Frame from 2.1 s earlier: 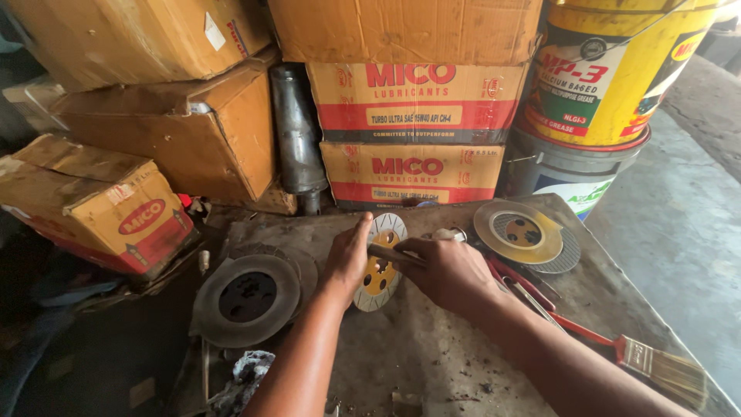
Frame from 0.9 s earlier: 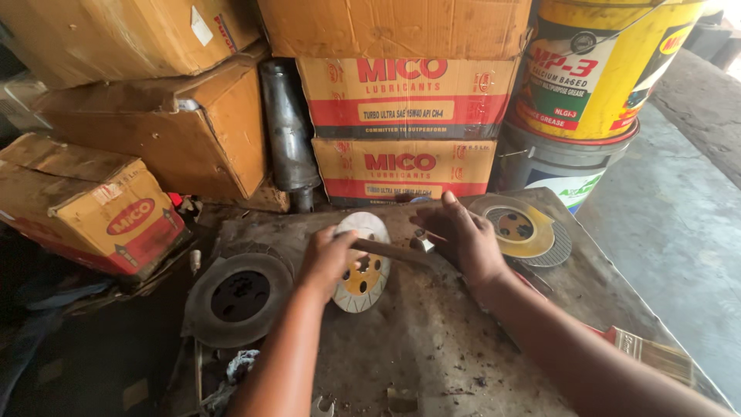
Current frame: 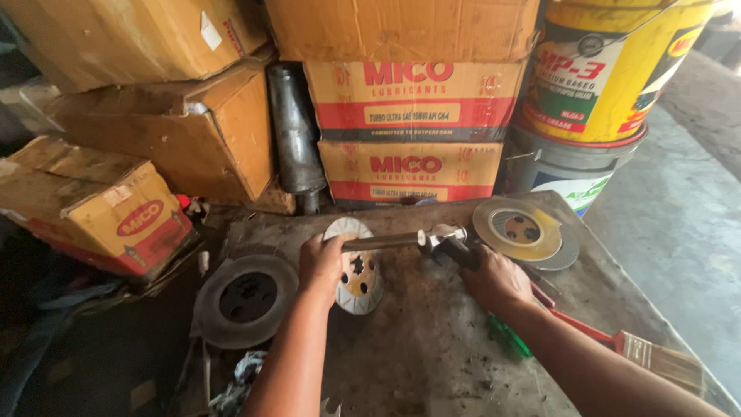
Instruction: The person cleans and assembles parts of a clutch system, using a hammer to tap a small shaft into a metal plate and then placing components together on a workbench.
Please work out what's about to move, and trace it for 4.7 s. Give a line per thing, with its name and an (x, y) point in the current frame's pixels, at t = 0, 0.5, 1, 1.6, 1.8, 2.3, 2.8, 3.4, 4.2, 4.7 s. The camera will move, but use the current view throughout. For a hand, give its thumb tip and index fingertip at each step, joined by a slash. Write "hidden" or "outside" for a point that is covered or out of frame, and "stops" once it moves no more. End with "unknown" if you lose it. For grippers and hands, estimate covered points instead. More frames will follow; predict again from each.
white-rimmed gold clutch disc: (355, 269) (349, 275) (352, 276) (350, 264) (347, 265) (350, 269) (352, 268) (367, 269) (369, 256) (369, 261)
flat steel chisel bar: (380, 242) (360, 241) (363, 238) (359, 228) (351, 228) (352, 230) (364, 233) (407, 261) (388, 239) (392, 242)
long-handled steel hammer: (465, 255) (468, 277) (467, 277) (462, 271) (468, 263) (471, 262) (495, 275) (481, 283) hidden hidden
left hand: (343, 236)/(351, 235) (327, 247)/(335, 247) (325, 245)/(329, 249) (323, 238)/(324, 242) (317, 239)/(318, 244) (317, 244)/(320, 247) (324, 243)/(331, 247) (361, 232)/(358, 237) (360, 223)/(366, 233) (371, 227)/(369, 249)
right hand: (465, 272)/(476, 255) (448, 219)/(438, 250) (438, 218)/(433, 245) (453, 196)/(435, 224) (438, 204)/(433, 228) (448, 203)/(434, 223) (453, 227)/(465, 242) (451, 221)/(454, 230) (392, 250)/(401, 239) (394, 261)/(402, 249)

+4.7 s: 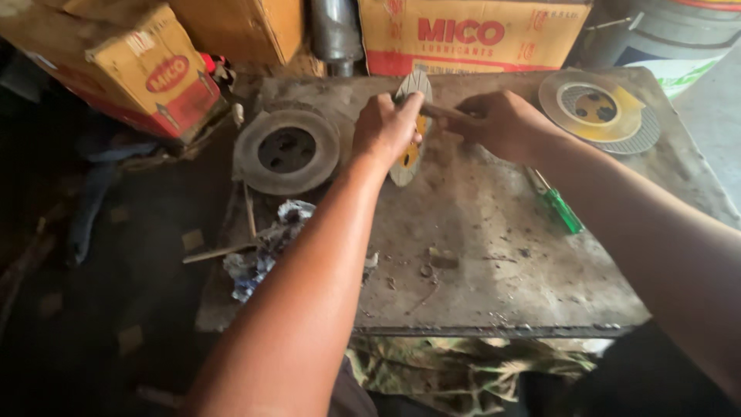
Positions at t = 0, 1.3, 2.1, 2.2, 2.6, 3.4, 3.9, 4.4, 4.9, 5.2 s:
white-rimmed gold clutch disc: (411, 133) (407, 147) (409, 152) (409, 152) (412, 150) (417, 142) (415, 148) (419, 147) stops
flat steel chisel bar: (440, 112) (435, 126) (439, 129) (438, 130) (431, 131) (438, 125) (439, 127) stops
left hand: (418, 92)/(412, 121) (412, 89)/(410, 128) (393, 84)/(415, 129) (394, 83)/(409, 133) (391, 77)/(417, 122) (407, 83)/(430, 116) (412, 84)/(424, 118) (429, 95)/(432, 121) (419, 107)/(426, 124) (425, 109)/(427, 125)
right hand: (441, 130)/(450, 122) (434, 127)/(445, 131) (448, 141)/(447, 129) (446, 141)/(451, 134) (444, 140)/(448, 130) (442, 130)/(455, 142) (437, 132)/(444, 132) (438, 125)/(444, 130) (442, 146)/(440, 127) (437, 135)/(444, 152)

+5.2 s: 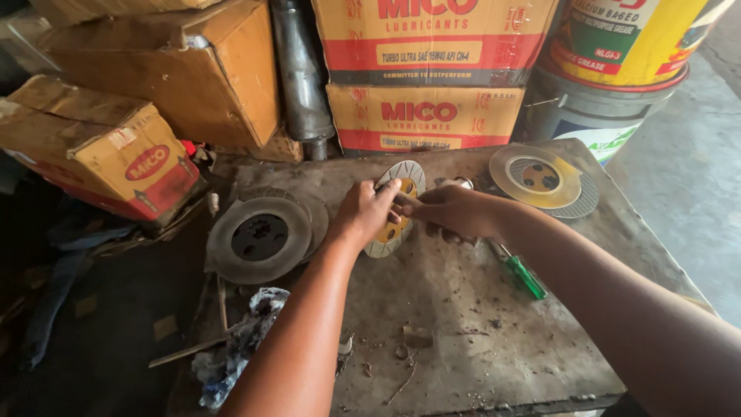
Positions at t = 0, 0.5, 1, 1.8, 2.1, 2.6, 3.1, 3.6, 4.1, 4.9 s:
left hand: (396, 184)/(399, 196) (382, 183)/(391, 200) (377, 183)/(392, 195) (383, 190)/(394, 205) (382, 184)/(393, 202) (380, 177)/(388, 199) (381, 163)/(396, 197) (384, 160)/(399, 205) (395, 167)/(402, 206) (372, 172)/(398, 210)
right hand: (408, 208)/(417, 221) (455, 136)/(435, 154) (447, 138)/(427, 155) (414, 181)/(425, 188) (403, 204)/(423, 200) (417, 218)/(392, 196) (408, 209)/(411, 199) (418, 212)/(428, 221) (420, 222)/(430, 206) (416, 222)/(418, 205)

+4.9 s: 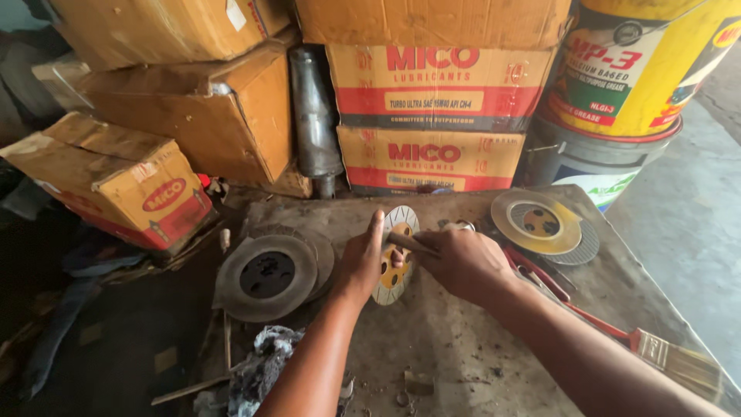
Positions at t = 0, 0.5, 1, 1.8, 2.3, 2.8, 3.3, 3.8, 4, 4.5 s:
left hand: (377, 212)/(402, 248) (379, 216)/(399, 251) (374, 216)/(395, 253) (371, 211)/(396, 246) (368, 215)/(394, 250) (372, 217)/(397, 245) (374, 217)/(403, 240) (377, 220)/(400, 246) (355, 215)/(387, 241) (369, 209)/(397, 243)
right hand: (419, 261)/(421, 244) (417, 261)/(406, 246) (422, 252)/(418, 252) (427, 259)/(437, 243) (426, 268)/(422, 234) (430, 267)/(420, 239) (432, 262)/(427, 245) (433, 254)/(435, 237) (428, 260)/(430, 240) (426, 266)/(424, 247)

